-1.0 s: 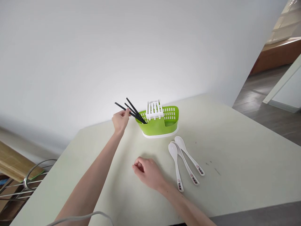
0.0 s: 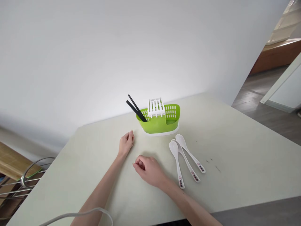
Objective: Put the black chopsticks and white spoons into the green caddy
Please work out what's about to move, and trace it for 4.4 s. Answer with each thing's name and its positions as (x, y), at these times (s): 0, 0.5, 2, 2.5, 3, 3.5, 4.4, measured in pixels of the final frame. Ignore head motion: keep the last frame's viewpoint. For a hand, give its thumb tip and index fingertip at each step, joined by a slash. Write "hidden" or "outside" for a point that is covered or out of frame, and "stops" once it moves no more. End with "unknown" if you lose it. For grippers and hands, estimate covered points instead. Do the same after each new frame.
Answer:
white spoon: (190, 153) (190, 153) (193, 152) (174, 161) (160, 154) (133, 107) (134, 114)
left hand: (133, 130)/(133, 139) (133, 136)/(132, 145) (135, 139)/(135, 148) (136, 140)/(136, 149) (138, 142)/(137, 150) stops
right hand: (135, 165)/(138, 170) (143, 167)/(143, 171) (184, 134)/(189, 139) (165, 133)/(170, 141) (151, 132)/(157, 125) (128, 104)/(129, 100) (134, 119)/(137, 116)

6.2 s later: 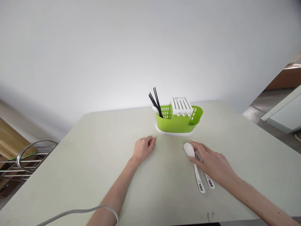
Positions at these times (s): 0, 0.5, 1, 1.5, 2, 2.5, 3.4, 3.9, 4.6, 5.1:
white spoon: (195, 167) (188, 164) (179, 156) (171, 109) (158, 113) stops
white spoon: (208, 178) (208, 178) (208, 178) (208, 178) (208, 178) (208, 178) (208, 178) (204, 163) (209, 158) (206, 148)
right hand: (193, 155)/(191, 148) (184, 155)/(180, 154) (175, 145)/(177, 148) (172, 106)/(172, 105) (160, 113)/(162, 114) (159, 117)/(161, 117) (200, 145)/(200, 145) (195, 153)/(203, 156) (201, 147)/(210, 158) (210, 143)/(209, 152)

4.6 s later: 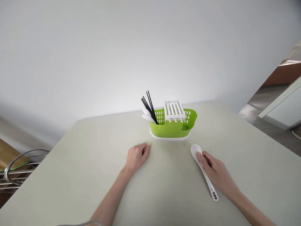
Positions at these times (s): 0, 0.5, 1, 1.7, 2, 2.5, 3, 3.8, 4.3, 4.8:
white spoon: (205, 172) (202, 159) (200, 155) (171, 143) (152, 121) (151, 118) (153, 124) (154, 131) stops
right hand: (197, 154)/(207, 166) (206, 150)/(207, 160) (209, 150)/(206, 156) (192, 139)/(186, 134) (174, 117)/(169, 113) (171, 112)/(168, 109) (161, 123)/(162, 122) (166, 136)/(164, 131) (176, 142)/(182, 134) (178, 134)/(183, 134)

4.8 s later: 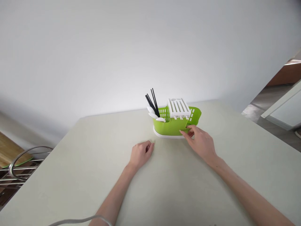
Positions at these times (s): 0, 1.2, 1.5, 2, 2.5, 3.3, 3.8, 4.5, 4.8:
green utensil caddy: (176, 121) (186, 121) (189, 121) stops
left hand: (153, 144)/(148, 152) (134, 151)/(130, 159) stops
right hand: (182, 131)/(186, 131) (193, 129)/(201, 126) (195, 133)/(204, 124) (185, 146)/(184, 147) (190, 148)/(194, 152) (190, 149)/(191, 154) (190, 146)/(188, 147) (192, 143)/(202, 127) (191, 142)/(205, 125)

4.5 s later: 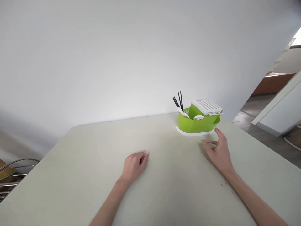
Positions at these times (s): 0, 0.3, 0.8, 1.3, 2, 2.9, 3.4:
green utensil caddy: (199, 120) (199, 120) (199, 120) (196, 122) (193, 135) (192, 141) (192, 141)
left hand: (147, 155)/(141, 164) (147, 155)/(141, 164) (147, 155)/(141, 164) (148, 155)/(141, 163) (152, 140)/(152, 150) (141, 133)/(149, 137) (149, 101)/(157, 108)
right hand: (205, 145)/(213, 128) (204, 144)/(216, 126) (205, 137)/(214, 121) (204, 135)/(207, 126) (200, 151)/(203, 152) (221, 138)/(218, 143) (217, 140)/(214, 145)

